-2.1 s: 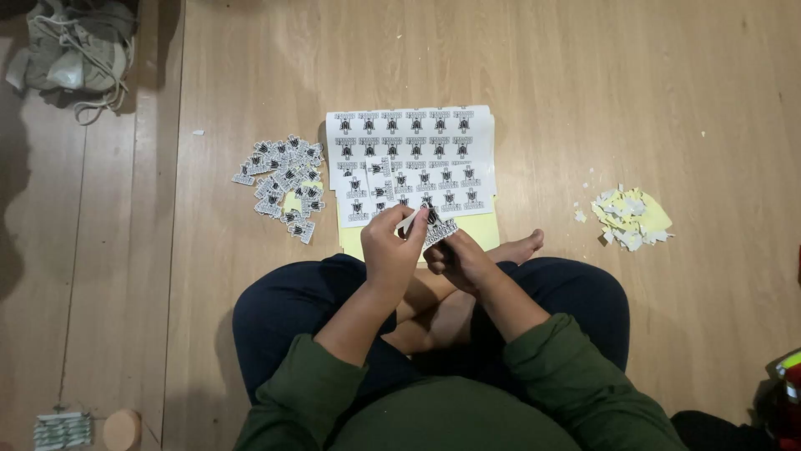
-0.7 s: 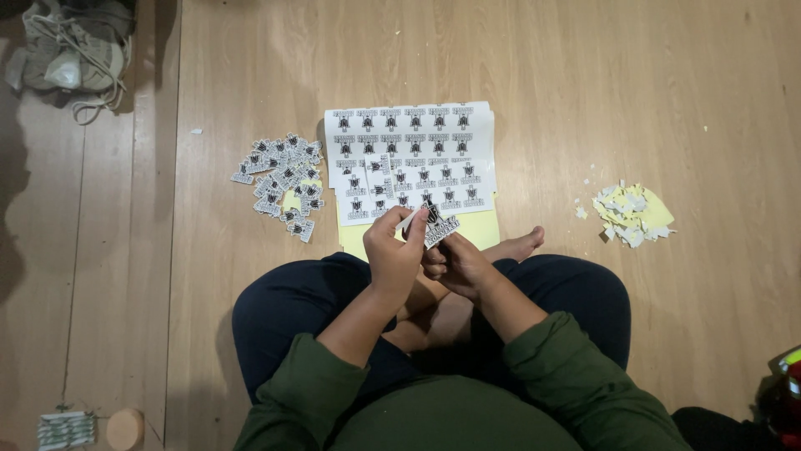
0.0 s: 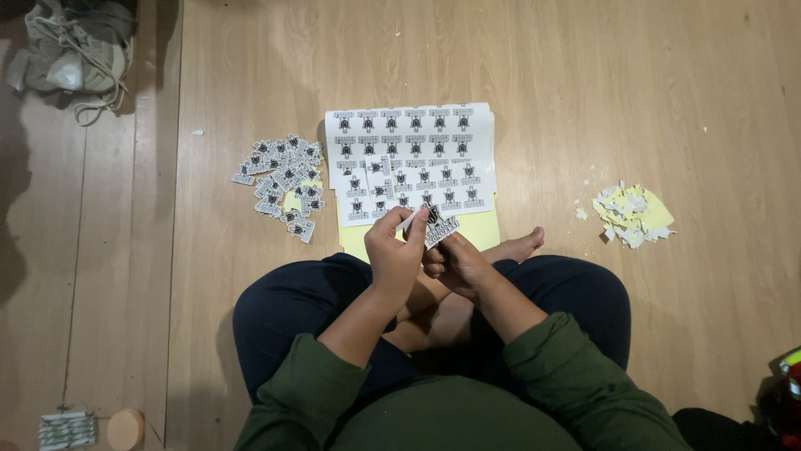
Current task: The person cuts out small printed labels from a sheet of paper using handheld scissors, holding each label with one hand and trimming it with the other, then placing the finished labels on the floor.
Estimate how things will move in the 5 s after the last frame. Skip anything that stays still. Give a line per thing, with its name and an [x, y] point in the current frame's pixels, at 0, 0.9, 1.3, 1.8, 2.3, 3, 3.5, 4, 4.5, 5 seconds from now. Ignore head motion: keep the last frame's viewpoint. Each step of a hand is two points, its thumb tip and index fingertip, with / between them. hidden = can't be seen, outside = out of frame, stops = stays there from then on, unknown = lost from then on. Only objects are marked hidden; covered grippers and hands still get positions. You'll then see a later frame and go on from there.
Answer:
small black scissors: hidden [456, 210] [448, 212] [474, 199] [471, 196] [433, 216] [442, 210] [433, 212] [440, 209] [430, 212]
small printed paper label: [432, 225] [432, 229] [432, 236] [439, 207] [431, 193] [403, 182] [416, 198] [405, 186] [419, 188] [411, 207]
left hand: [426, 211]/[421, 233] [431, 215]/[425, 225] [436, 235]/[422, 234] [447, 213]/[439, 218] [442, 204]/[426, 228] [409, 192]/[411, 191] [431, 209]/[420, 189] [412, 197]/[413, 188] [418, 199]/[419, 209] [420, 206]/[402, 221]
right hand: [442, 230]/[442, 245] [467, 202]/[449, 212] [439, 222]/[439, 222] [459, 210]/[461, 208] [449, 206]/[461, 213] [438, 212]/[426, 226] [450, 200]/[436, 216] [443, 206]/[423, 217] [449, 207]/[430, 216] [439, 211]/[421, 214]

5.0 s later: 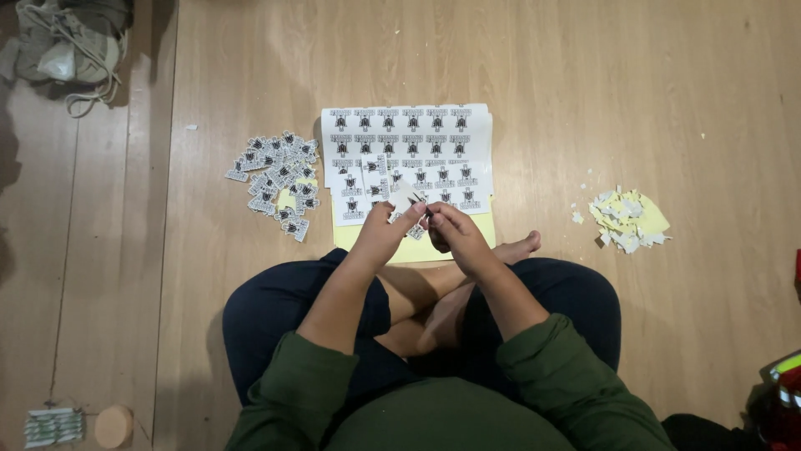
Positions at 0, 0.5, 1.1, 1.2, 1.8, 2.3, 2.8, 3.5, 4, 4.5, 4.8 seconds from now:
left hand: [418, 207]/[399, 222] [429, 200]/[425, 222] [422, 209]/[429, 218] [424, 208]/[430, 217] [418, 203]/[426, 231] [427, 204]/[423, 232] [429, 201]/[427, 231] [420, 208]/[426, 232] [420, 213]/[421, 240] stops
right hand: [437, 213]/[419, 216] [441, 215]/[428, 228] [441, 214]/[430, 227] [441, 214]/[431, 228] [440, 215]/[425, 230] [438, 217]/[424, 227] [442, 216]/[431, 232] [443, 216]/[428, 227] stops

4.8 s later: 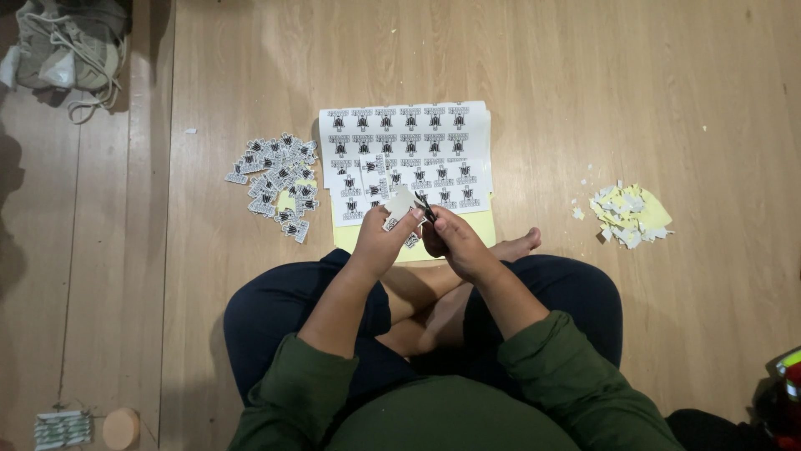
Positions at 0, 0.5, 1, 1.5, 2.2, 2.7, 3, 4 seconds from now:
small black scissors: [428, 213] [429, 213] [429, 215] [428, 215] [444, 203] [455, 204] [481, 194] [430, 219]
small printed paper label: [400, 212] [403, 212] [401, 213] [402, 214] [404, 213] [424, 218] [436, 202] [393, 184]
left hand: [421, 210]/[422, 239] [419, 213]/[421, 241] [421, 214]/[419, 244] [420, 214]/[419, 244] [423, 216]/[418, 245] [422, 223]/[420, 223] [442, 221]/[430, 214] [394, 196]/[396, 200]
right hand: [438, 217]/[423, 228] [437, 215]/[420, 226] [439, 218]/[424, 229] [437, 219]/[422, 228] [451, 202]/[433, 212] [440, 213]/[447, 217] [458, 196]/[464, 205] [444, 213]/[422, 227]

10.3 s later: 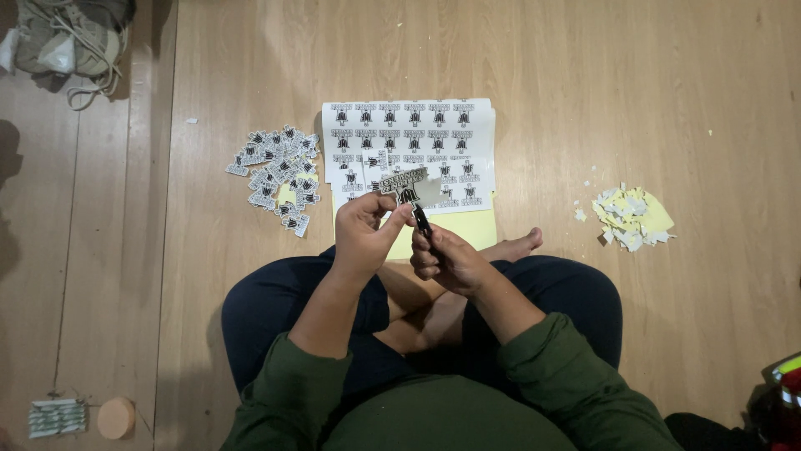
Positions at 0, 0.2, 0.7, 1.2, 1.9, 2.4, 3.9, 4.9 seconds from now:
left hand: [414, 208]/[403, 220] [416, 206]/[403, 220] [416, 208]/[404, 224] [414, 209]/[402, 225] [417, 209]/[406, 220] [408, 198]/[393, 184] [419, 209]/[403, 231] [421, 210]/[401, 233]

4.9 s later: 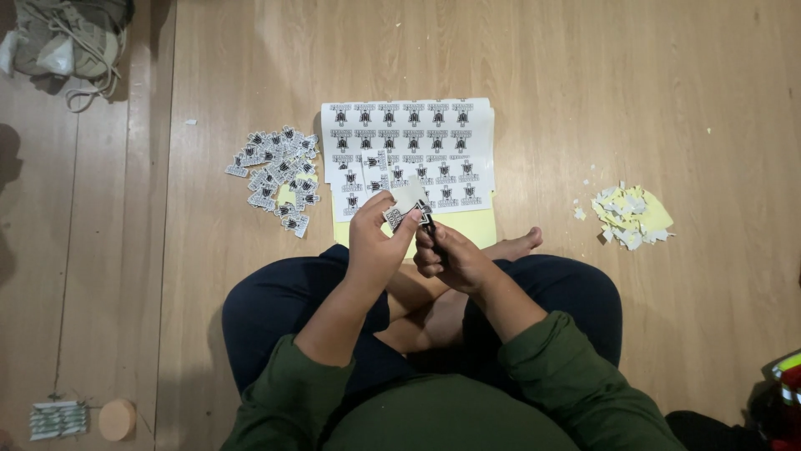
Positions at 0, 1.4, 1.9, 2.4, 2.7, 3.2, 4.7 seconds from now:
left hand: [420, 210]/[400, 233] [425, 210]/[402, 236] [427, 213]/[408, 239] [427, 212]/[401, 239] [426, 210]/[403, 240] [428, 211]/[401, 238] [433, 212]/[410, 219]

